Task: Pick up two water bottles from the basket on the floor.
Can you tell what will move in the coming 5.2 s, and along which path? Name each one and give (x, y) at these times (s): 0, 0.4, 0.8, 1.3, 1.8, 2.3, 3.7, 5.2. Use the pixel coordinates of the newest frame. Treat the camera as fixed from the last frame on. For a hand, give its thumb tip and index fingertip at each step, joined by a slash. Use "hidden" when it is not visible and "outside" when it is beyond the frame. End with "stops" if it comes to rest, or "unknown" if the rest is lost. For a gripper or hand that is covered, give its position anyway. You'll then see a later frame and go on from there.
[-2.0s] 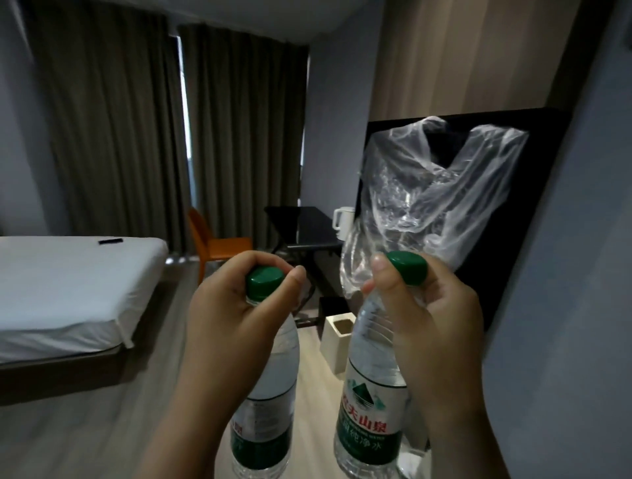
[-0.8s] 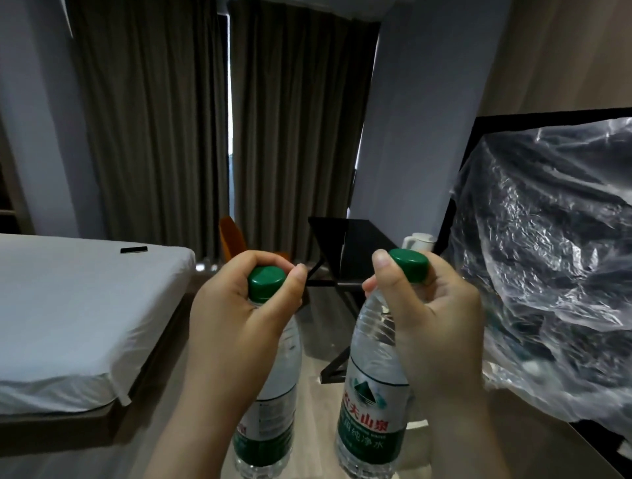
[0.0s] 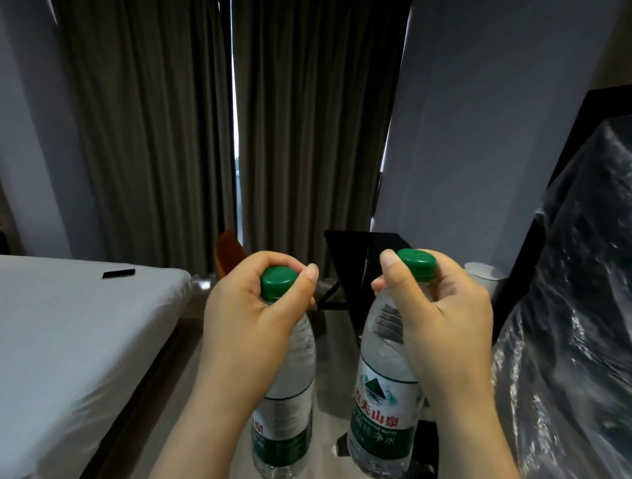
green-capped water bottle: (285, 383) (273, 244) (282, 218) (301, 193) (308, 181) (328, 187) (355, 218) (354, 221)
green-capped water bottle: (388, 373) (320, 235) (315, 207) (324, 185) (321, 174) (341, 180) (361, 210) (361, 218)
left hand: (316, 266)/(315, 276) (291, 192)/(290, 195) (293, 182)/(292, 186) (309, 169)/(309, 171) (317, 164)/(316, 165) (337, 175)/(337, 175) (359, 214)/(357, 214) (358, 216)/(357, 215)
right hand: (387, 253)/(379, 277) (331, 184)/(328, 198) (324, 175)/(323, 182) (330, 164)/(328, 170) (331, 161)/(331, 167) (349, 172)/(349, 178) (365, 215)/(366, 213) (362, 220)/(371, 220)

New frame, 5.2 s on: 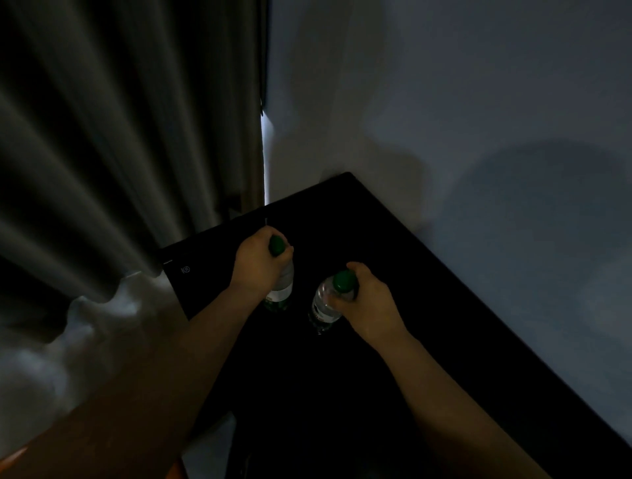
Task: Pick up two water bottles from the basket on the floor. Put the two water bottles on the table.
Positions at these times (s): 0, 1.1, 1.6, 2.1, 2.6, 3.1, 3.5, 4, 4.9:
green-capped water bottle: (279, 279) (292, 311) (292, 311) hidden hidden hidden hidden hidden hidden
green-capped water bottle: (329, 302) (352, 331) (352, 331) hidden hidden hidden hidden hidden hidden
left hand: (289, 246)/(282, 243) outside outside outside unknown
right hand: (326, 292)/(346, 260) outside outside unknown

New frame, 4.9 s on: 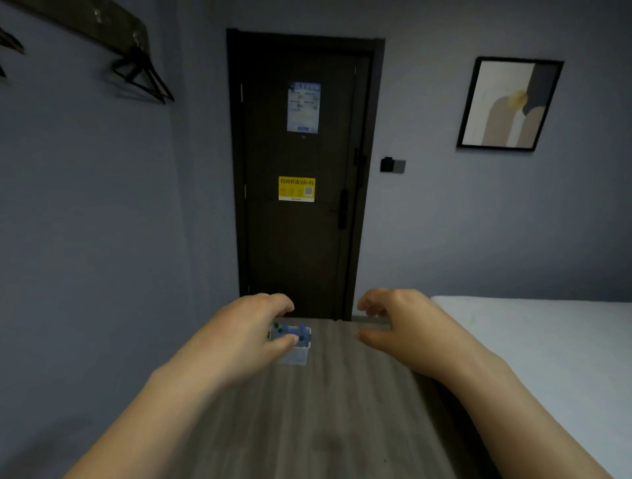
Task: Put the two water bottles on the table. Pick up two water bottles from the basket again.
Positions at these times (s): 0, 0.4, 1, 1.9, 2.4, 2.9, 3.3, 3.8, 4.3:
left hand: (303, 329)/(306, 296) (299, 256)/(300, 238) (302, 227)/(301, 217) (289, 232)/(288, 229) (291, 247)/(289, 247) (281, 279)/(279, 279) (275, 312)/(273, 312) (273, 326)/(271, 326) (270, 328)/(269, 326)
right hand: (353, 329)/(350, 299) (328, 258)/(329, 244) (322, 228)/(323, 221) (305, 235)/(305, 234) (306, 246)/(306, 245) (297, 277)/(297, 276) (290, 309)/(290, 308) (286, 323)/(286, 320) (282, 330)/(281, 326)

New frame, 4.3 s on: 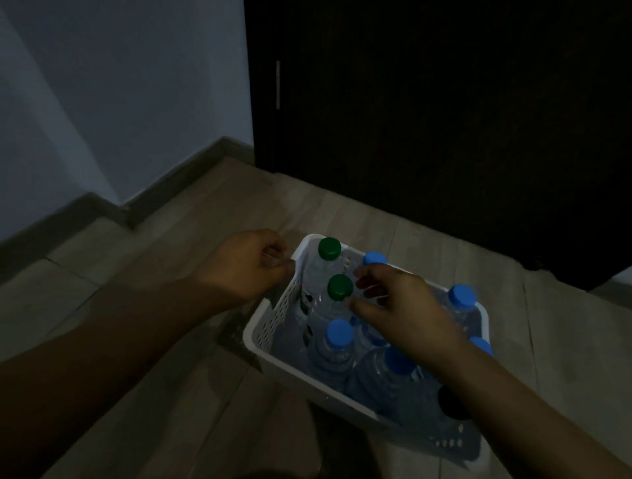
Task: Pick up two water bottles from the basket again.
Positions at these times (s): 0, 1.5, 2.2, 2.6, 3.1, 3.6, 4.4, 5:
green-capped water bottle: (321, 273) (321, 283) (350, 180) outside hidden hidden hidden hidden
green-capped water bottle: (330, 310) (426, 276) (521, 202) hidden hidden hidden hidden hidden
left hand: (290, 263)/(289, 249) (343, 257)/(338, 254) (397, 45)/(381, 81) outside unknown
right hand: (347, 297)/(351, 267) (468, 231)/(462, 206) outside/(611, 68) unknown

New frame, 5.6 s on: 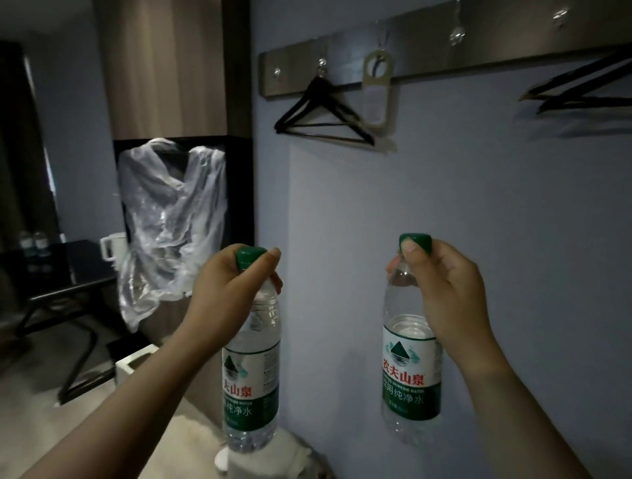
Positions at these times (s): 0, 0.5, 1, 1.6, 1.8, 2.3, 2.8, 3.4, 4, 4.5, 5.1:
green-capped water bottle: (252, 356) (160, 434) (117, 437) outside outside outside outside outside outside outside outside
green-capped water bottle: (412, 346) (296, 393) (234, 368) (36, 349) (9, 332) (17, 266) (0, 255) outside outside outside outside
left hand: (274, 245)/(278, 275) (175, 325)/(177, 350) (105, 348)/(109, 367) outside outside outside outside outside outside outside outside
right hand: (406, 241)/(393, 256) (296, 313)/(284, 321) (222, 305)/(210, 317) (29, 290)/(27, 304) outside/(1, 292) (8, 231)/(6, 240) outside outside outside outside outside

